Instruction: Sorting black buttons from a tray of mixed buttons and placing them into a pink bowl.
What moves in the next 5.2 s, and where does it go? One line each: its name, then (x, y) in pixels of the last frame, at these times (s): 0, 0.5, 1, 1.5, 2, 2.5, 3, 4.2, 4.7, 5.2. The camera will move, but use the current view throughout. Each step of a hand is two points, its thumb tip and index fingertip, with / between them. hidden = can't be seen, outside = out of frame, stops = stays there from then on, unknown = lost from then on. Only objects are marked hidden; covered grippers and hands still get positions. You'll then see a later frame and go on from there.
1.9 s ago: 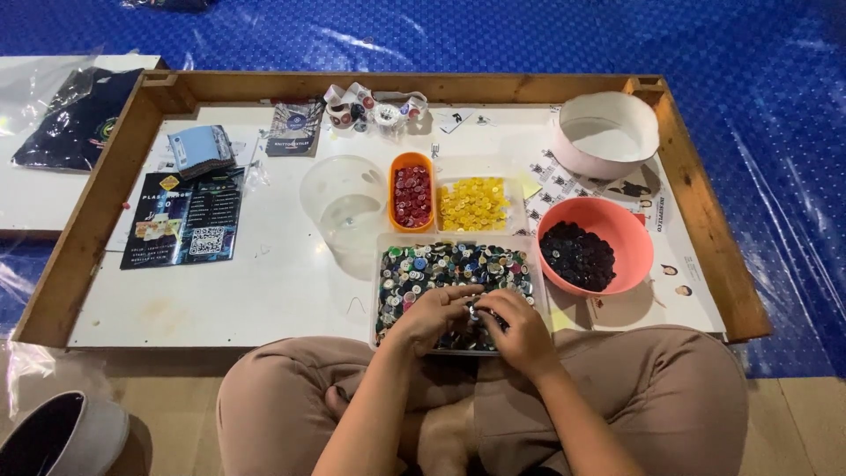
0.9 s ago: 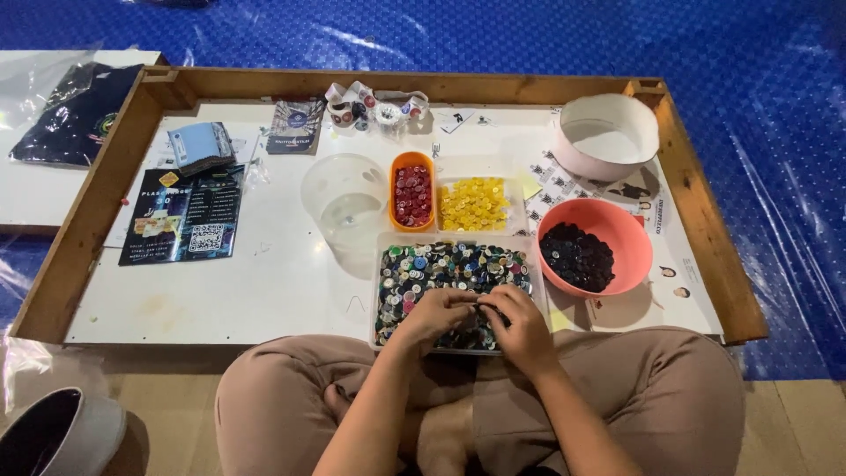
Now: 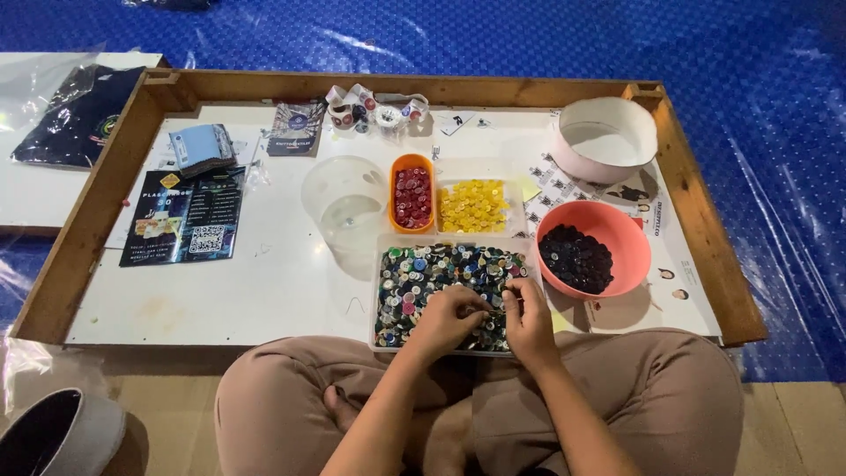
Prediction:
black button: hidden hidden hidden hidden (496, 297) (579, 261) hidden hidden hidden hidden
black button: (509, 291) (488, 300) hidden hidden hidden hidden hidden hidden hidden hidden
left hand: (485, 314)/(490, 306) (484, 312)/(488, 301) (480, 303)/(485, 297) (484, 304)/(488, 294) (474, 304)/(487, 291) (478, 301)/(486, 290) (477, 300)/(482, 291) (473, 326)/(465, 305) (461, 285)/(466, 264) (471, 308)/(468, 303)
right hand: (508, 287)/(504, 289) (486, 299)/(487, 302) (570, 260)/(571, 264) (483, 302)/(484, 299) (500, 293)/(501, 285) (578, 264)/(585, 254) (487, 301)/(480, 299) (492, 320)/(485, 300) (501, 312)/(491, 299) (500, 306)/(494, 297)

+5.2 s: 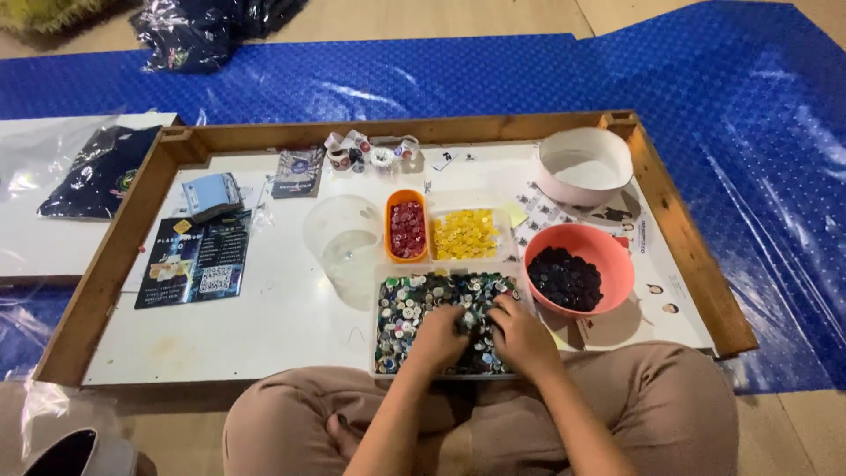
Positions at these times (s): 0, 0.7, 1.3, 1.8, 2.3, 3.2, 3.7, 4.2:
left hand: (466, 332)/(463, 327) (444, 307)/(456, 284) (447, 315)/(462, 293) (453, 310)/(461, 297) (452, 306)/(465, 301) (470, 317)/(469, 320) (464, 313)/(472, 312) (463, 309)/(462, 327)
right hand: (494, 329)/(488, 321) (493, 326)/(488, 318) (487, 308)/(480, 300) (487, 304)/(487, 302) (541, 282)/(540, 283) (474, 317)/(464, 313) (546, 281)/(540, 282) (468, 322)/(466, 311)

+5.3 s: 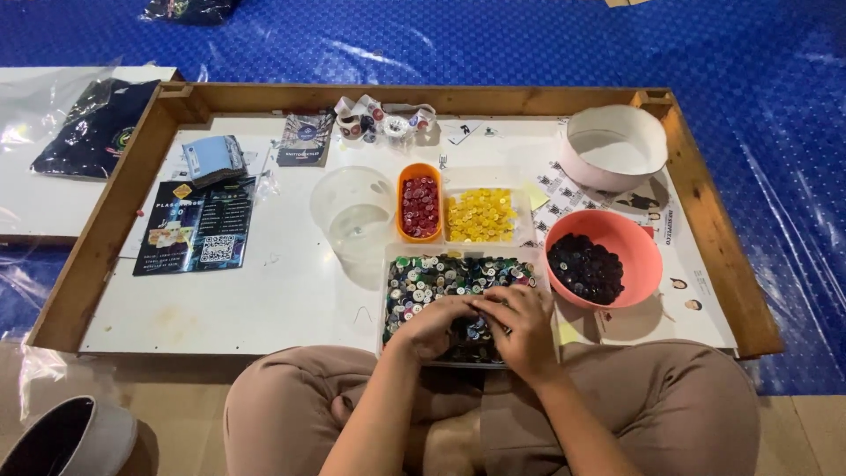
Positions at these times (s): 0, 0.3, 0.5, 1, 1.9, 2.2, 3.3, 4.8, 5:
handful of mixed buttons: (467, 327) (472, 324) (469, 323) (472, 324) (474, 316) (468, 315) (462, 315) stops
left hand: (480, 312)/(493, 299) (473, 316)/(493, 295) (475, 312)/(504, 294) (466, 316)/(500, 292) (476, 318)/(494, 284) (468, 301)/(489, 285) (441, 268)/(477, 278) (445, 267)/(484, 271) (457, 313)/(476, 263)
right hand: (483, 311)/(476, 305) (486, 302)/(486, 305) (532, 282)/(536, 282) (510, 296)/(502, 295) (500, 303)/(501, 300) (521, 287)/(521, 287) (497, 305)/(489, 303) (482, 311)/(483, 312) (556, 277)/(553, 284)

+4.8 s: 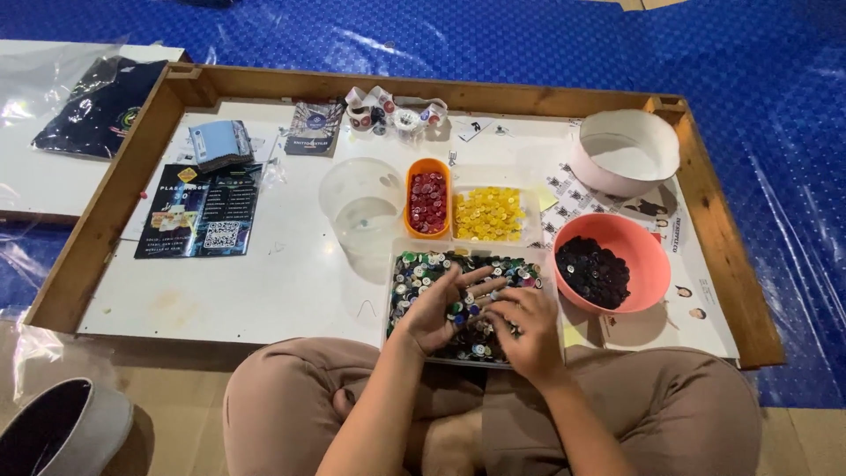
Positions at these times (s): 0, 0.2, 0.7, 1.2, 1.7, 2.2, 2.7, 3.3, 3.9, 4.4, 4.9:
handful of mixed buttons: (463, 309) (467, 309) (460, 307) (463, 308) (462, 302) (454, 292) hidden hidden hidden hidden hidden
left hand: (453, 263)/(492, 270) (464, 310)/(484, 261) (439, 257)/(485, 265) (436, 256)/(489, 271) (460, 272)/(479, 264) (443, 264)/(458, 252) (439, 300)/(417, 270) (479, 337)/(449, 286) (468, 291)/(460, 269) (472, 312)/(468, 283) (447, 313)/(453, 308)
right hand: (488, 309)/(490, 310) (564, 278)/(561, 286) (490, 309)/(483, 301) (478, 318)/(479, 313) (536, 289)/(533, 285) (589, 278)/(580, 277) (502, 307)/(516, 280) (473, 347)/(487, 288) (516, 296)/(505, 274) (499, 321)/(494, 291) (504, 326)/(500, 316)

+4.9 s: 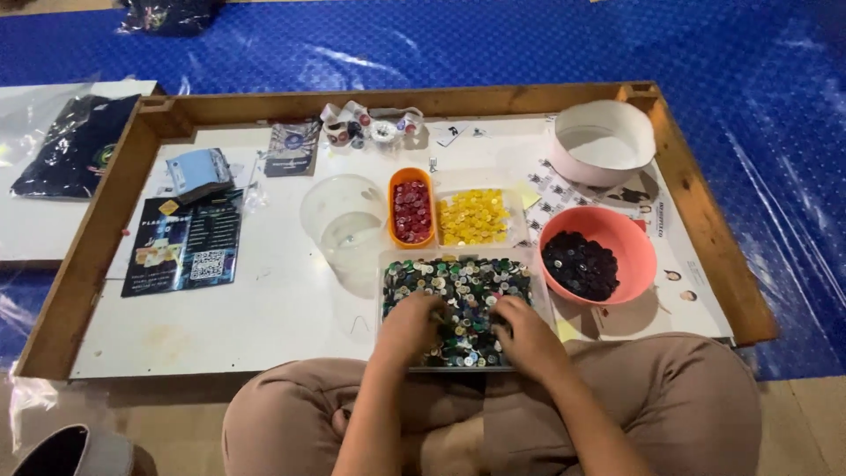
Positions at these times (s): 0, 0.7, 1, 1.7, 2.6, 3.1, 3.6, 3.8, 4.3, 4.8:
left hand: (437, 321)/(443, 316) (415, 318)/(426, 301) (411, 314)/(426, 303) (424, 326)/(433, 305) (414, 316)/(429, 306) (426, 319)/(429, 308) (429, 320)/(427, 312) (425, 315)/(426, 309) stops
right hand: (496, 329)/(491, 319) (503, 313)/(495, 313) (503, 317)/(496, 317) (497, 317)/(493, 308) (466, 288)/(467, 291) (494, 280)/(491, 281) (531, 279)/(528, 277) (458, 305)/(451, 302) (510, 264)/(507, 270) (478, 299)/(468, 292)

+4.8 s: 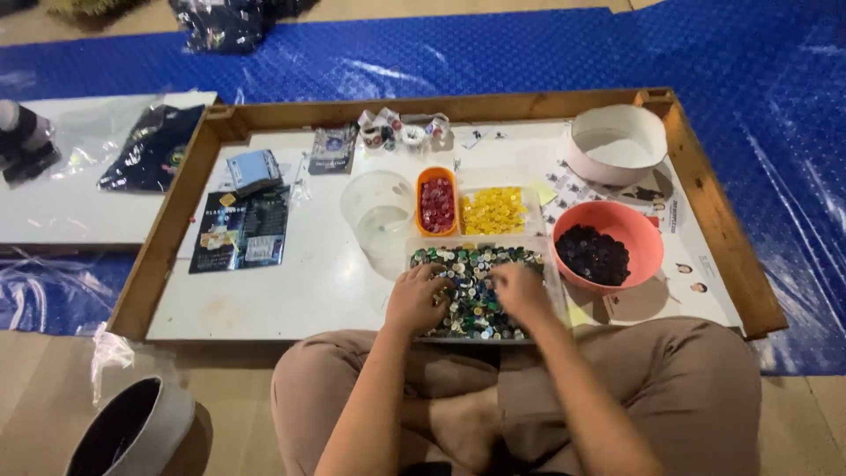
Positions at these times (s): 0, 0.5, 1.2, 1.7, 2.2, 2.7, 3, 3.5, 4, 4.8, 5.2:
left hand: (448, 300)/(451, 288) (462, 310)/(458, 280) (458, 308)/(454, 290) (460, 309)/(464, 270) (463, 318)/(460, 295) (446, 308)/(446, 288) (441, 308)/(447, 279) (473, 327)/(471, 329) (486, 319)/(484, 267) (486, 280)/(487, 283) (468, 266)/(476, 275)
right hand: (496, 286)/(487, 279) (507, 270)/(501, 268) (601, 251)/(611, 236) (469, 290)/(473, 257) (497, 330)/(496, 303) (519, 301)/(509, 283) (514, 304)/(511, 288) (521, 304)/(513, 278) (523, 303)/(513, 284) stops

